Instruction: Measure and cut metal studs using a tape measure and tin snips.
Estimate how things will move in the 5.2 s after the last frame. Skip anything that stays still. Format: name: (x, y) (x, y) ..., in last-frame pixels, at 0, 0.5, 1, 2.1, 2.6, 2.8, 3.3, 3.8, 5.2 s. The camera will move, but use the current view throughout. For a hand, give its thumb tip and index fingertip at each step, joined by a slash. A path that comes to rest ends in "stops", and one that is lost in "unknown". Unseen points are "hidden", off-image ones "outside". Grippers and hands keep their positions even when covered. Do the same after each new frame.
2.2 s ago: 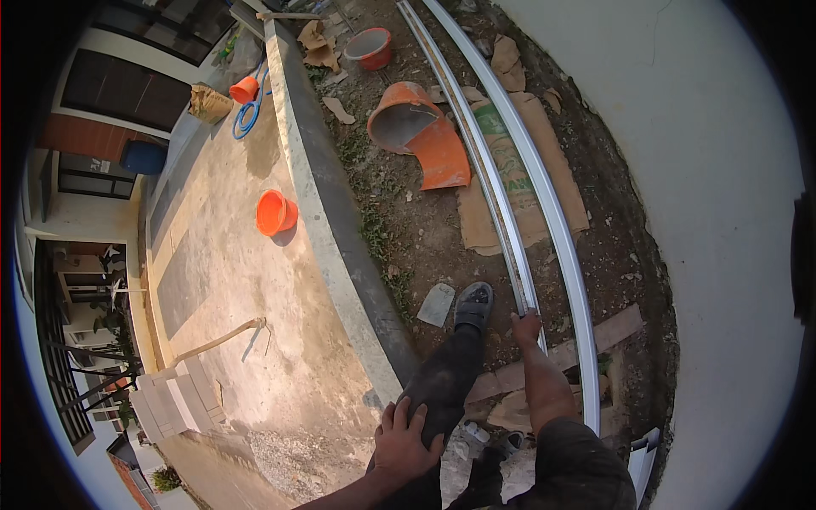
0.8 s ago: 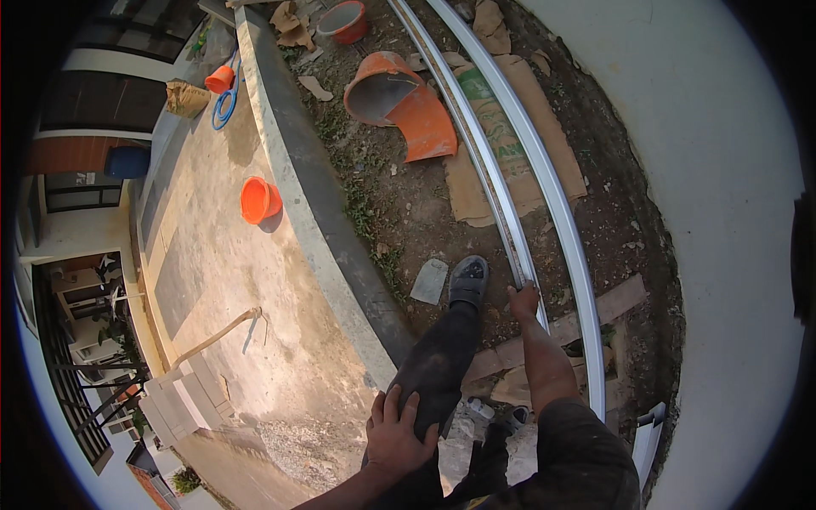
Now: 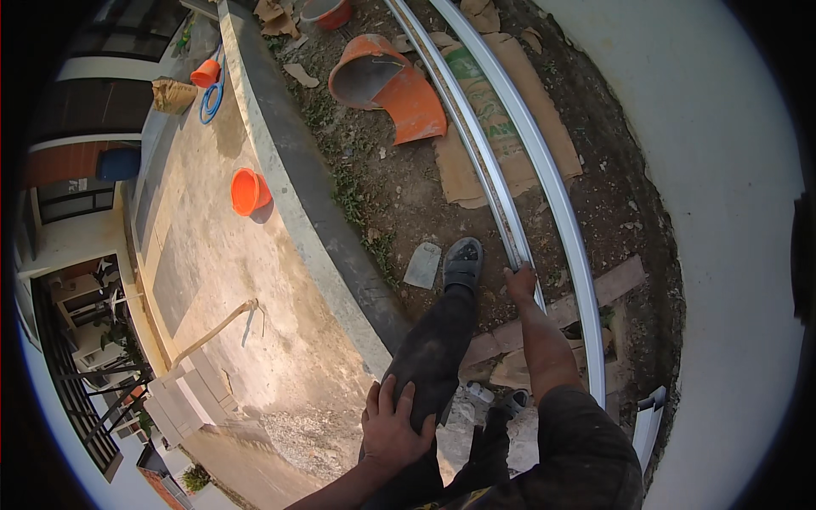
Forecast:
left hand: (431, 419)/(410, 384) (450, 396)/(429, 369) (570, 346)/(553, 340) (578, 325)/(558, 320) stops

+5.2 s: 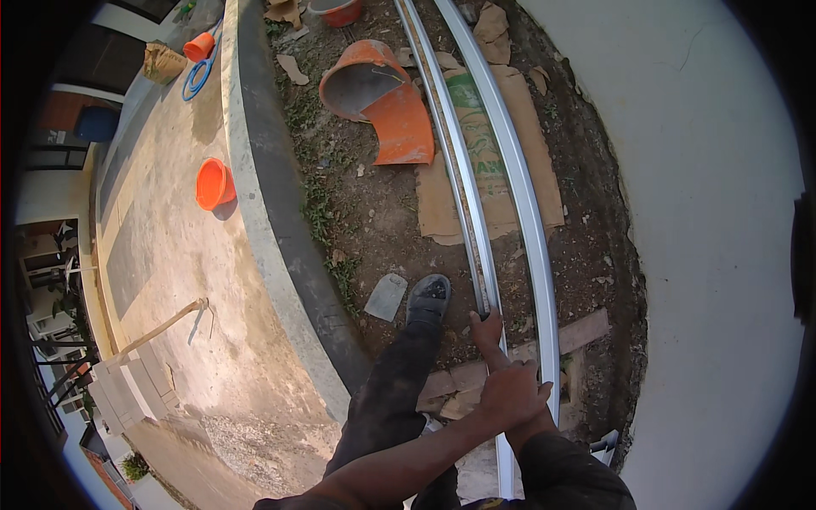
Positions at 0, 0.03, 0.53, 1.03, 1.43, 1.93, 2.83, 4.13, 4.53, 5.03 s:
tape measure with black case and worn yellow blade: (485, 316) (485, 317) (487, 315) (486, 315) (485, 315) (487, 311) (507, 382) (499, 397) stops
right hand: (472, 314)/(492, 306) (472, 314)/(492, 306) (473, 313)/(492, 307) (473, 313)/(492, 306) (472, 313)/(492, 305) (476, 310)/(491, 302) (493, 371)/(509, 362) (490, 386)/(503, 378) (489, 382)/(502, 375) (491, 376)/(503, 369)

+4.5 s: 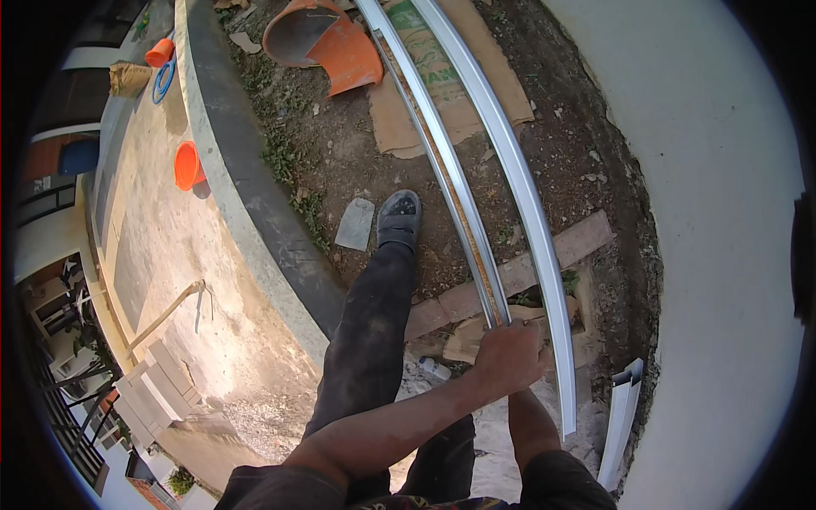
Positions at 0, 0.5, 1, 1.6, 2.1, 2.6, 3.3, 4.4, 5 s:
tape measure with black case and worn yellow blade: (498, 326) (501, 329) (501, 328) (503, 341) (502, 340) (500, 340) (494, 335) (495, 340) (509, 402)
thin dark pencil: hidden hidden hidden hidden hidden hidden (510, 388) (506, 358) (515, 387)
left hand: (545, 349)/(526, 338) (549, 350)/(530, 337) (547, 354)/(528, 340) (525, 409)/(524, 390) (516, 416)/(517, 400) (509, 420)/(513, 403) (493, 417)/(495, 400) (506, 393)/(505, 368) (498, 266)/(457, 251)
right hand: (486, 310)/(501, 301) (488, 304)/(501, 295) (487, 293)/(500, 284) (493, 339)/(503, 336) (490, 337)/(500, 333) (489, 338)/(498, 333) (486, 335)/(497, 327) (490, 345)/(497, 338) (500, 407)/(506, 397)

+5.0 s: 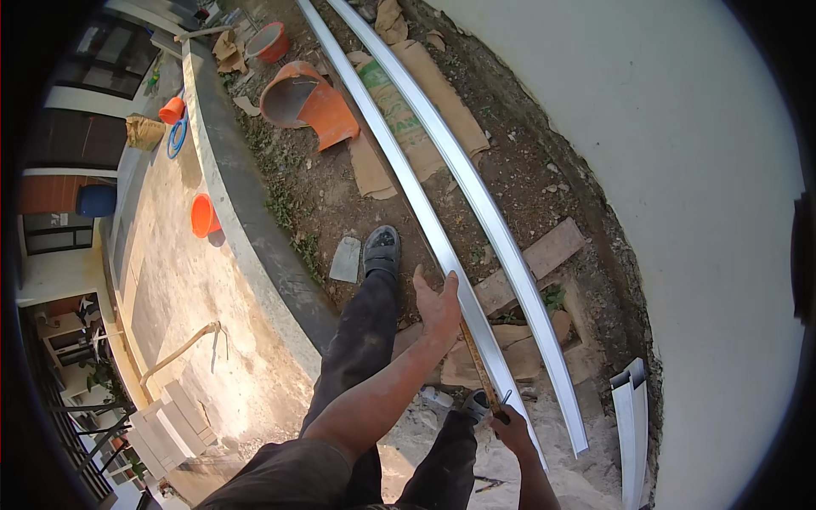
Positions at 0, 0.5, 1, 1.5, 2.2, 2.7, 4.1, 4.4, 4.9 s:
tape measure with black case and worn yellow blade: (500, 414) (503, 485) outside outside outside outside outside outside outside
thin dark pencil: (505, 399) (506, 463) hidden hidden hidden hidden hidden hidden hidden
left hand: (456, 275)/(423, 267) (452, 282)/(471, 283) (399, 307)/(421, 305) (310, 369)/(315, 376) (302, 414)/(301, 404) (324, 421)/(325, 411) (340, 399)/(341, 389) (348, 403)/(348, 393) (334, 411)/(329, 399)
right hand: (490, 419)/(497, 410) (491, 484)/(493, 477) outside/(518, 507) outside/(629, 498) outside/(641, 507) outside/(632, 507) outside outside outside

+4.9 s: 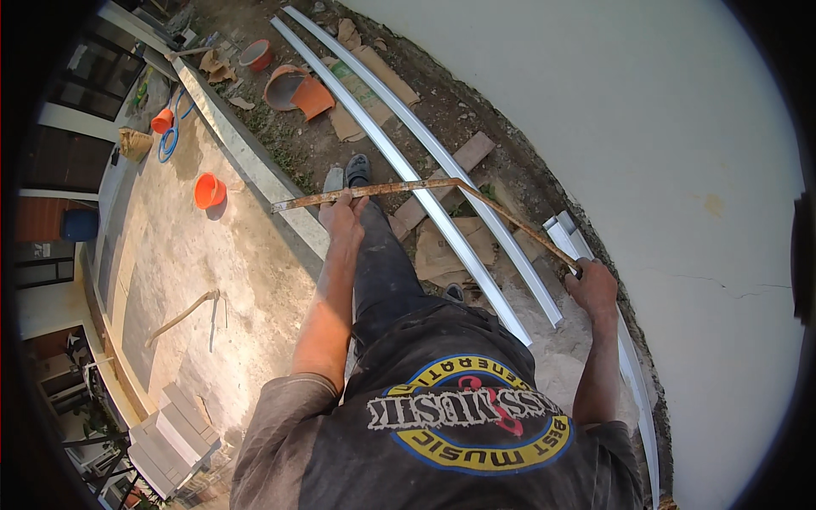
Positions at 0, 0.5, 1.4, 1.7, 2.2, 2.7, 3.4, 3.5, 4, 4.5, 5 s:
tape measure with black case and worn yellow blade: (579, 270) (576, 267) (574, 267) (575, 265) (562, 284) (489, 260) (464, 254) (459, 258) (345, 272) (378, 347) (381, 352)
left hand: (347, 191)/(343, 190) (346, 193)/(343, 193) (351, 197)/(348, 198) (350, 193)/(349, 195) (332, 192)/(334, 195) (455, 226)/(455, 232) (456, 227)/(477, 235) (449, 225)/(473, 235) (335, 254)/(348, 249) (372, 331)/(378, 333) (386, 353)/(389, 346)
right hand: (572, 278)/(581, 271) (570, 273)/(580, 265) (568, 272)/(578, 265) (570, 273)/(580, 265) (559, 293)/(560, 265) (478, 270)/(495, 220) (457, 264)/(475, 217) (457, 266)/(473, 218) (637, 193)/(664, 163) (722, 98)/(740, 71) (720, 100)/(737, 68)

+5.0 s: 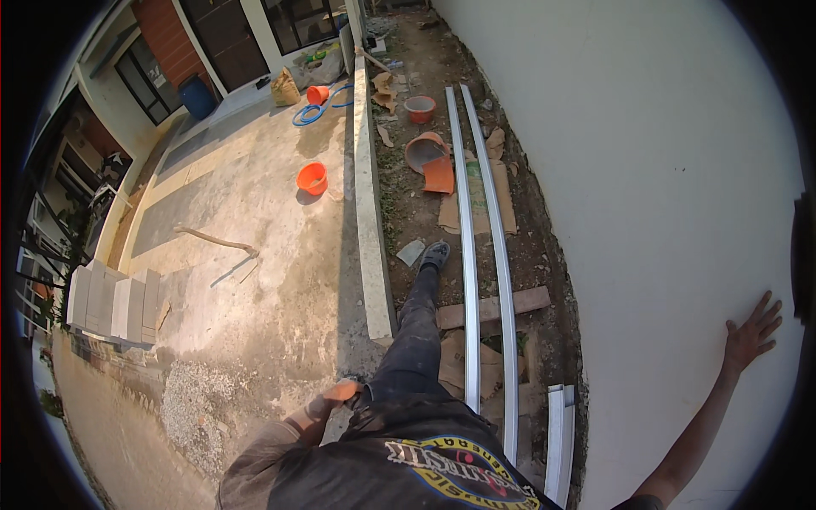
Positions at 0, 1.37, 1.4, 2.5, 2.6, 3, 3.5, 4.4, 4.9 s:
tape measure with black case and worn yellow blade: (354, 394) (325, 440) (324, 436) (298, 348) (294, 350) (297, 363) (303, 379) (318, 420) (362, 409)
left hand: (358, 397)/(365, 394) (339, 429)/(342, 434) (337, 425)/(340, 430) (309, 351)/(307, 353) (301, 356)/(300, 357) (291, 359)/(288, 361) (314, 385)/(311, 386) (334, 425)/(331, 428) (379, 414)/(375, 416)
right hand: (746, 324)/(770, 291) (750, 323)/(772, 294) (750, 324)/(770, 293) (409, 485)/(420, 490) (392, 480)/(403, 484) (334, 484)/(340, 490) (388, 494)/(396, 498) outside outside

